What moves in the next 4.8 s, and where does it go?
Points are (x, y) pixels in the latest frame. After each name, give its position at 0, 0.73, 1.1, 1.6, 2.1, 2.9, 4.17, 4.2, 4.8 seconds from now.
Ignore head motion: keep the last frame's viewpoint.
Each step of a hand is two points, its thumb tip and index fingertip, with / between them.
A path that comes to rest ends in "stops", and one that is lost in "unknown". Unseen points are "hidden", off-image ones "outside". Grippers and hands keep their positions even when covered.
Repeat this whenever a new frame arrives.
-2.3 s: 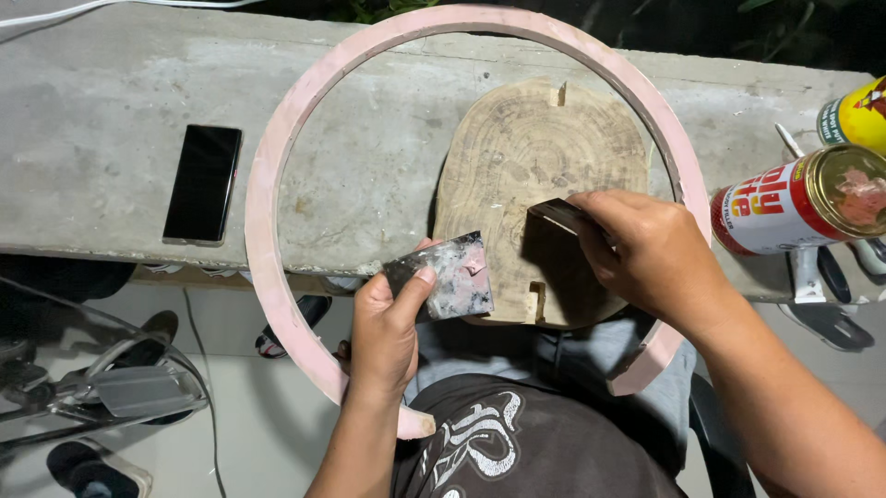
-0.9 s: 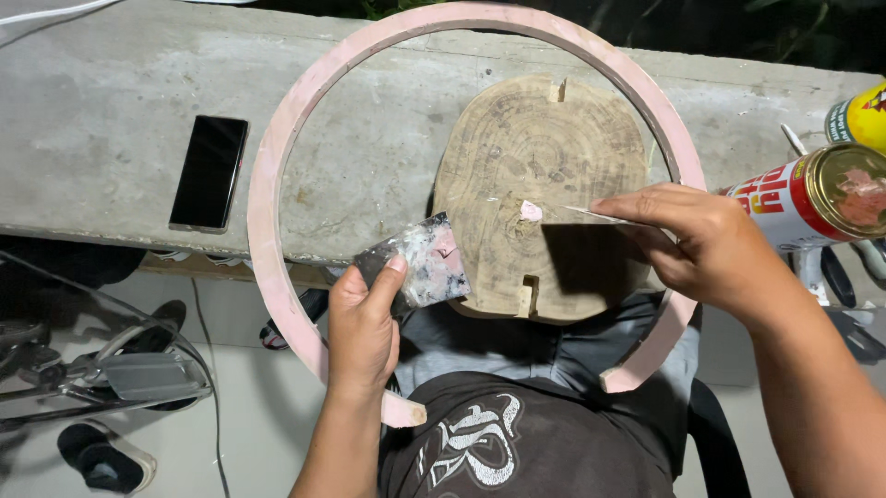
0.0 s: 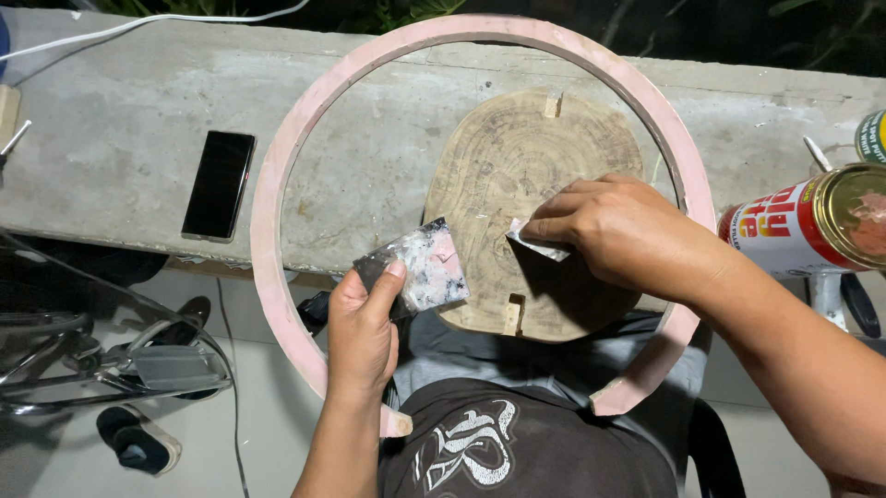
metal putty scraper blade: (413, 271) (411, 266) (418, 266) (417, 269) (418, 265) (485, 263) (480, 252) (480, 253) (456, 229)
metal putty scraper blade: (548, 238) (585, 217) (555, 223) (535, 235) (635, 230) (581, 293) (602, 245) (602, 245) (599, 257)
left hand: (400, 265)/(401, 258) (397, 260)/(399, 249) (403, 260)/(405, 251) (409, 254)/(404, 255) (410, 258)/(408, 250) (485, 256)/(480, 238) (474, 245)/(476, 251) (474, 245)/(476, 250) (448, 226)/(448, 211)
right hand: (571, 246)/(523, 234) (646, 228)/(555, 217) (597, 221)/(524, 221) (565, 224)/(525, 242) (656, 244)/(597, 226) (570, 344)/(546, 290) (636, 258)/(608, 239) (638, 257)/(607, 238) (608, 267)/(597, 253)

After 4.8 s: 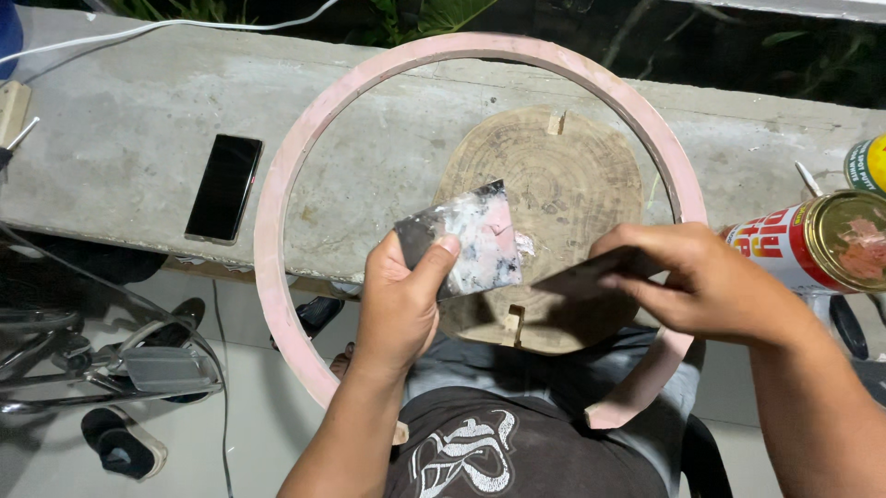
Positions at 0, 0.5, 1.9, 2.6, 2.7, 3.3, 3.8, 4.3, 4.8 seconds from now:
metal putty scraper blade: (460, 242) (424, 252) (427, 254) (424, 257) (422, 256) (426, 258) (426, 260) (420, 260) (466, 267)
metal putty scraper blade: (598, 274) (564, 242) (555, 241) (569, 260) (577, 244) (559, 232) (553, 226) (573, 237) (618, 264)
left hand: (452, 239)/(452, 225) (415, 247)/(415, 233) (420, 250)/(419, 240) (417, 255)/(417, 240) (414, 253)/(414, 240) (419, 253)/(418, 244) (419, 257)/(418, 246) (412, 257)/(411, 245) (457, 262)/(453, 249)
right hand: (607, 284)/(596, 270) (588, 242)/(559, 238) (581, 254)/(525, 244) (592, 275)/(534, 267) (629, 259)/(552, 251) (595, 243)/(535, 241) (598, 239)/(525, 233) (637, 260)/(541, 248) (618, 279)/(602, 254)

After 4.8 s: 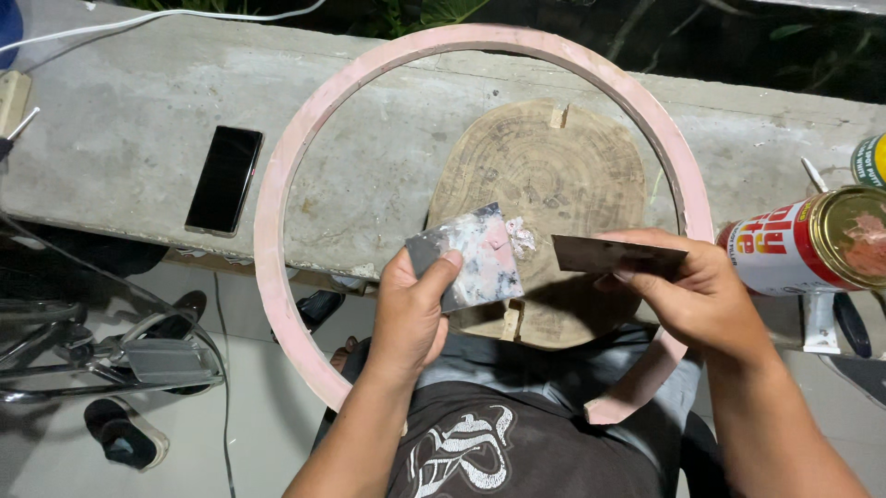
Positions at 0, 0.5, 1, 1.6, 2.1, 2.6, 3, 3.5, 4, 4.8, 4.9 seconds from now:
metal putty scraper blade: (465, 260) (501, 271) (489, 276) (495, 268) (492, 267) (492, 268) (445, 247) (419, 266) (428, 270) stops
metal putty scraper blade: (619, 257) (587, 273) (633, 268) (616, 277) (589, 275) (574, 274) (605, 272) (584, 229) (552, 236) stops
left hand: (457, 256)/(453, 242) (493, 260)/(490, 245) (480, 272)/(479, 261) (489, 264)/(494, 249) (486, 261)/(491, 249) (489, 262)/(488, 278) (435, 247)/(436, 246) (412, 264)/(409, 254) (422, 266)/(420, 254) stops
right hand: (618, 273)/(602, 248) (586, 303)/(566, 287) (637, 273)/(650, 230) (625, 283)/(637, 254) (615, 290)/(602, 279) (616, 290)/(571, 281) (615, 291)/(598, 273) (617, 245)/(592, 227) (571, 245)/(538, 233) (577, 268)/(530, 249) (578, 265)/(529, 249)

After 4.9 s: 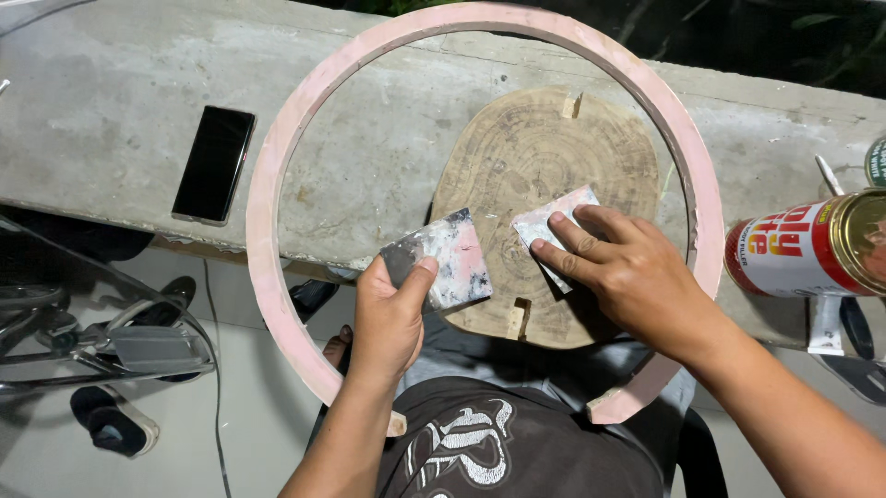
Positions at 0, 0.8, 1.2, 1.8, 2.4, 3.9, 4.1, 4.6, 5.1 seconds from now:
metal putty scraper blade: (438, 261) (416, 265) (411, 266) (414, 265) (442, 260) (495, 274) (497, 280) (504, 284) (479, 258)
metal putty scraper blade: (562, 237) (598, 242) (548, 221) (571, 229) (614, 238) (621, 251) (605, 253) (585, 273) (614, 302)
left hand: (431, 259)/(428, 251) (410, 263)/(408, 252) (406, 264)/(404, 252) (408, 263)/(407, 255) (431, 256)/(426, 251) (489, 268)/(497, 258) (492, 269)/(493, 278) (498, 271)/(504, 272) (472, 255)/(466, 233)
right hand: (588, 262)/(537, 244) (637, 269)/(584, 241) (580, 234)/(522, 219) (596, 253)/(543, 242) (617, 253)/(591, 222) (646, 266)/(633, 224) (641, 268)/(613, 230) (627, 277)/(582, 251) (633, 350)/(635, 309)

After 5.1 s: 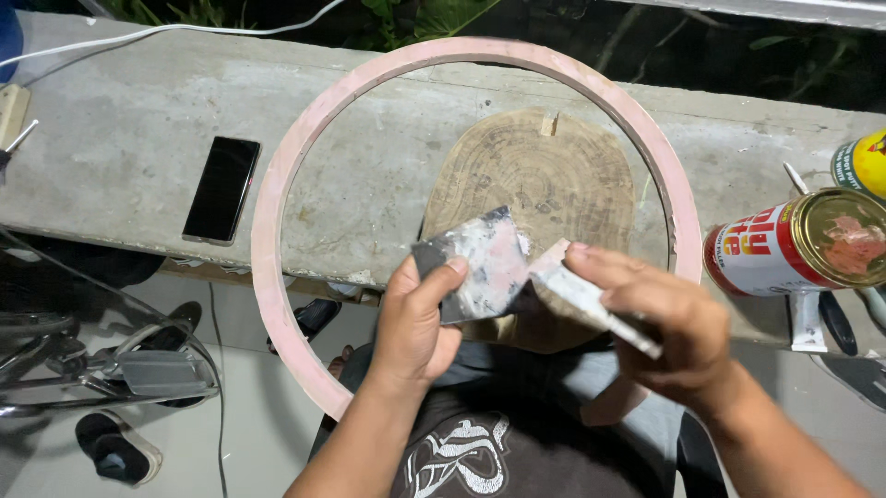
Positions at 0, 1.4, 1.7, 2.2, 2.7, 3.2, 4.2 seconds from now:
metal putty scraper blade: (469, 266) (486, 281) (492, 281) (453, 250) (418, 262) stops
metal putty scraper blade: (590, 297) (624, 273) (607, 276) (602, 274) (555, 256) (554, 253) (556, 244)
left hand: (463, 263)/(457, 243) (478, 272)/(486, 257) (487, 273)/(494, 262) (448, 248)/(446, 245) (411, 260)/(412, 257) stops
right hand: (608, 340)/(609, 303) (631, 283)/(644, 236) (620, 285)/(618, 243) (610, 281)/(607, 249) (569, 271)/(542, 254) (576, 276)/(538, 258) (598, 265)/(538, 251)

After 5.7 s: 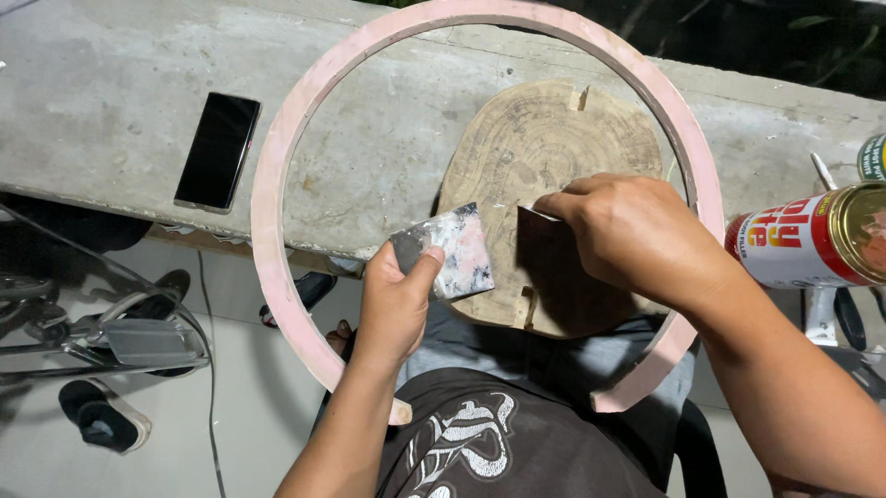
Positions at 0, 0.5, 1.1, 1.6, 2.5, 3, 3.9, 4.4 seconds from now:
metal putty scraper blade: (444, 253) (439, 250) (429, 251) (458, 263) (499, 296) (514, 307) (505, 277) (507, 273)
metal putty scraper blade: (551, 214) (543, 225) (658, 216) (636, 303) (612, 274) (593, 270) (642, 269) (636, 262)
left hand: (436, 247)/(437, 237) (432, 245)/(432, 233) (424, 244)/(423, 229) (446, 260)/(445, 245) (486, 290)/(490, 263) (499, 296)/(500, 278) (498, 269)/(496, 271) (502, 263)/(501, 263)
right hand: (576, 232)/(554, 225) (576, 240)/(542, 240) (680, 226)/(629, 211) (643, 364)/(624, 291) (639, 393)/(589, 282) (612, 307)/(581, 263) (640, 269)/(662, 233) (640, 260)/(656, 226)

